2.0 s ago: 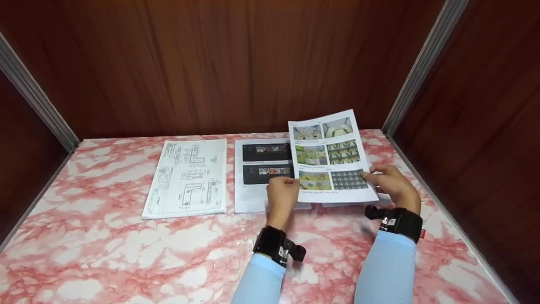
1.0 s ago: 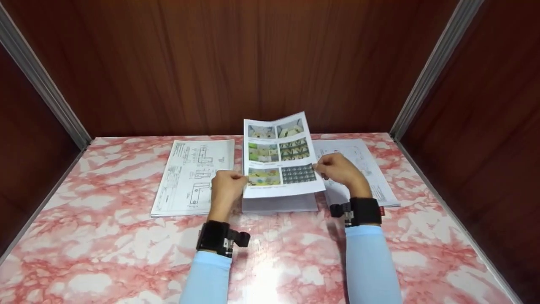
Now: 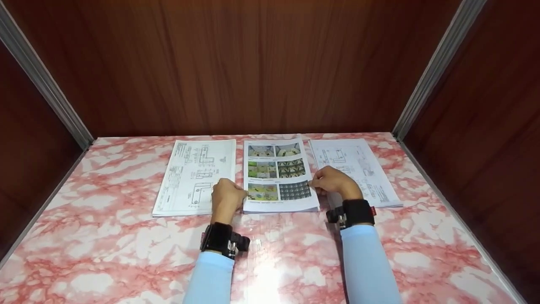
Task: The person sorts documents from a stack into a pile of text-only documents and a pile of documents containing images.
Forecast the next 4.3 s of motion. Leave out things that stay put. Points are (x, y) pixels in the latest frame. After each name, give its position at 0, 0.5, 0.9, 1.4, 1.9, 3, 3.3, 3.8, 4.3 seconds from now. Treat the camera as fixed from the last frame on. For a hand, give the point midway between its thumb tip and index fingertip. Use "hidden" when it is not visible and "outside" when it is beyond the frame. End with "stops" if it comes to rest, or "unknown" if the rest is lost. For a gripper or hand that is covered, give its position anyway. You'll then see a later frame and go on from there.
left hand: (249, 192) (249, 188) (252, 183) (248, 182) (249, 180) (336, 188) (341, 192) (341, 190) (344, 194)
right hand: (316, 184) (318, 181) (315, 177) (317, 176) (329, 171) (398, 175) (395, 181) (395, 177) (395, 187)

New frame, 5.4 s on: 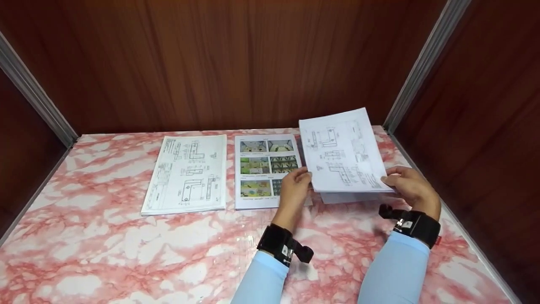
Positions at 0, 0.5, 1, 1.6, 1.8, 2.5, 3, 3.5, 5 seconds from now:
technical drawing sheet: (342, 155) (327, 161) (322, 162) (267, 150) (238, 146) (195, 154) (187, 165) (187, 172) (187, 174)
left hand: (314, 168) (302, 165) (298, 166) (239, 153) (211, 149) (167, 157) (160, 165) (159, 168) (285, 161)
right hand: (384, 175) (371, 176) (364, 169) (309, 154) (281, 153) (237, 163) (229, 172) (228, 178) (364, 160)

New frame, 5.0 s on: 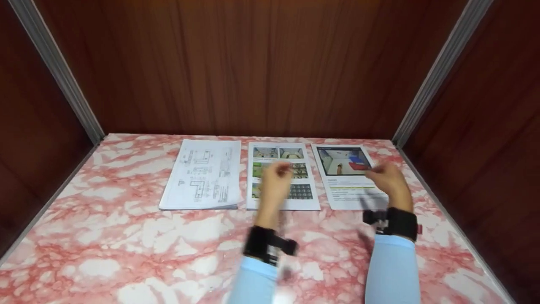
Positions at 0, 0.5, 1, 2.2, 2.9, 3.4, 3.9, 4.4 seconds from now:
sheet with one photo and highlighted text: (351, 174) (351, 174) (353, 178) (351, 177) (318, 159) (281, 159) (278, 173) (280, 173)
left hand: (296, 165) (341, 193) (341, 191) (326, 189) (287, 173) (251, 173) (250, 186) (252, 187)
right hand: (370, 170) (389, 192) (393, 195) (386, 196) (352, 176) (318, 173) (314, 183) (318, 186)

